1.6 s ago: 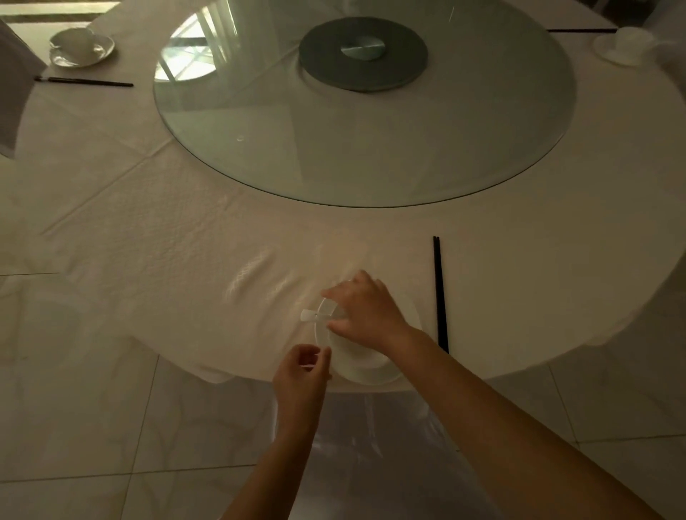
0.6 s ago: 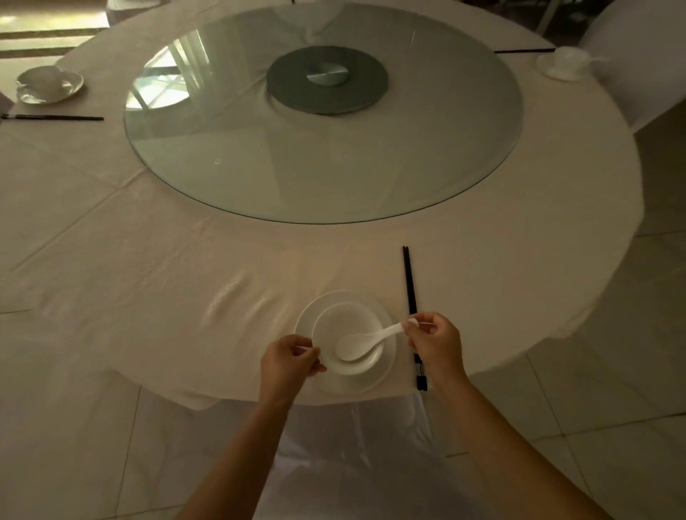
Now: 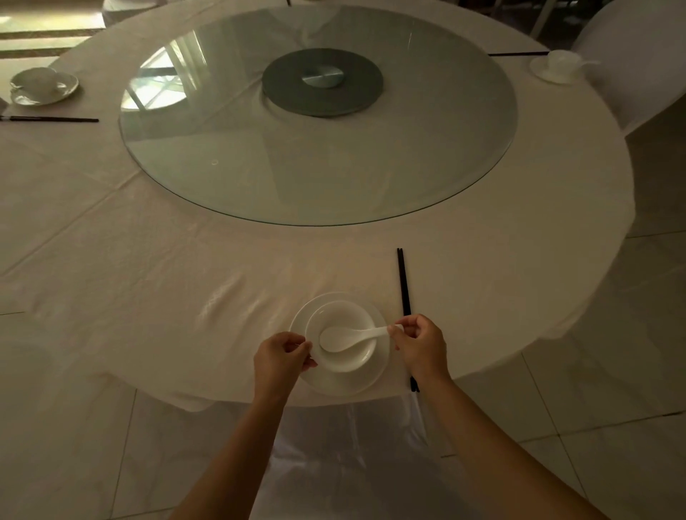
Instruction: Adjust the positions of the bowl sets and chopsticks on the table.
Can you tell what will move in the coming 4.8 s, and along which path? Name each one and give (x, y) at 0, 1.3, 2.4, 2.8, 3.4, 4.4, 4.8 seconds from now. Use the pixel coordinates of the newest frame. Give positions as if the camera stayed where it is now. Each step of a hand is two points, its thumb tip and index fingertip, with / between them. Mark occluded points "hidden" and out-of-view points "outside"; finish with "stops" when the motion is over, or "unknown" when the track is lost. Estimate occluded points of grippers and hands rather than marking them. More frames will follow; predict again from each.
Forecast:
left hand: (306, 343)/(309, 343) (370, 313)/(363, 310) outside outside outside outside outside
right hand: (391, 325)/(395, 325) (454, 318)/(461, 310) outside outside outside outside outside

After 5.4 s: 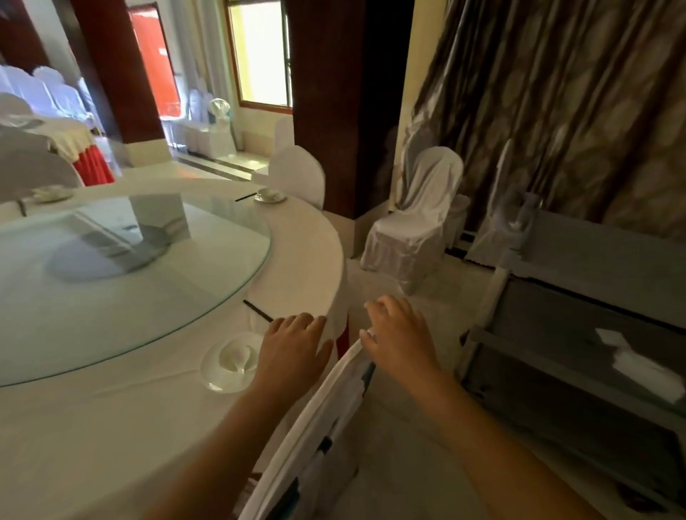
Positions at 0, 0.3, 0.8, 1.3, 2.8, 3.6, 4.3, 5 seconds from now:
white ceramic spoon: (238, 361) (238, 361) (238, 361) (238, 361) (253, 355) (271, 338) (254, 347) (255, 347)
small white bowl: (238, 358) (238, 358) (238, 358) (238, 358) (238, 358) (258, 353) (249, 356) (249, 358)
white plate: (235, 366) (235, 366) (235, 366) (235, 366) (249, 362) (254, 358) stops
left hand: (336, 334)/(329, 311) (308, 292)/(300, 278) (247, 307)/(234, 305) (207, 383)/(202, 391) (227, 384)/(219, 385) (238, 360)/(235, 359) (228, 365)/(225, 364) (229, 366)/(226, 365)
right hand: (358, 323)/(363, 303) (324, 280)/(325, 264) (278, 283)/(274, 276) (283, 326)/(288, 321) (267, 382)/(260, 380) (289, 330)/(279, 328) (271, 323)/(270, 322) (272, 325)/(273, 323)

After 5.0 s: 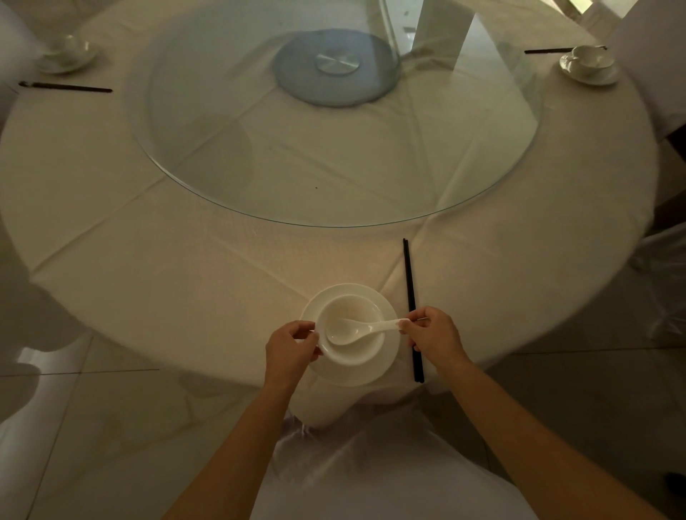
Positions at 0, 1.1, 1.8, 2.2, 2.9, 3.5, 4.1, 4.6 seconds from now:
left hand: (314, 333)/(315, 325) (592, 300)/(591, 261) outside outside outside outside outside outside
right hand: (401, 321)/(405, 319) (671, 324)/(684, 299) outside outside outside outside outside outside

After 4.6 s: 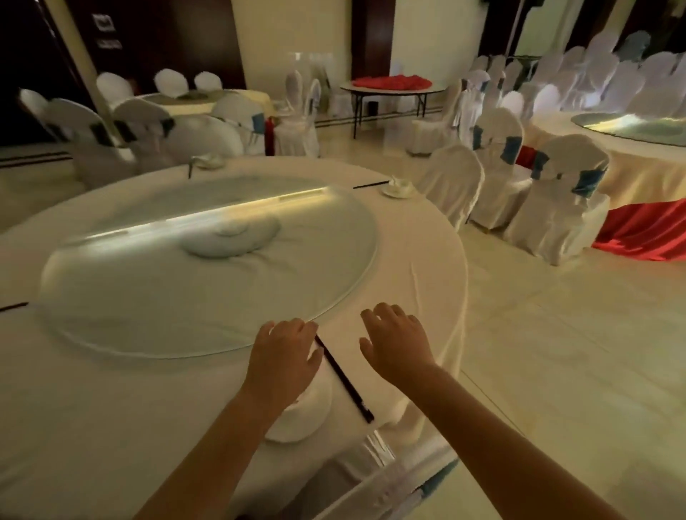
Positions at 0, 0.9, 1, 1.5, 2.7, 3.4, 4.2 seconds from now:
white ceramic spoon: (279, 378) (279, 378) (279, 378) (279, 378) (279, 378) (300, 390) (306, 403)
small white bowl: (282, 386) (282, 386) (284, 387) (287, 390) (293, 395) (296, 402) (297, 405)
pair of black chopsticks: (344, 378) (344, 378) (341, 378) (341, 374) (338, 363) stops
left hand: (315, 361)/(312, 340) (252, 423)/(243, 419) (255, 429)/(250, 421) (257, 435)/(252, 416) (265, 416)/(260, 417) (273, 432)/(273, 427) (273, 434)/(273, 427)
right hand: (360, 332)/(363, 311) (338, 378)/(347, 368) (340, 387)/(349, 376) (348, 386)/(351, 381) (296, 359)/(296, 346) (294, 354)/(292, 355) (335, 389)/(340, 386)

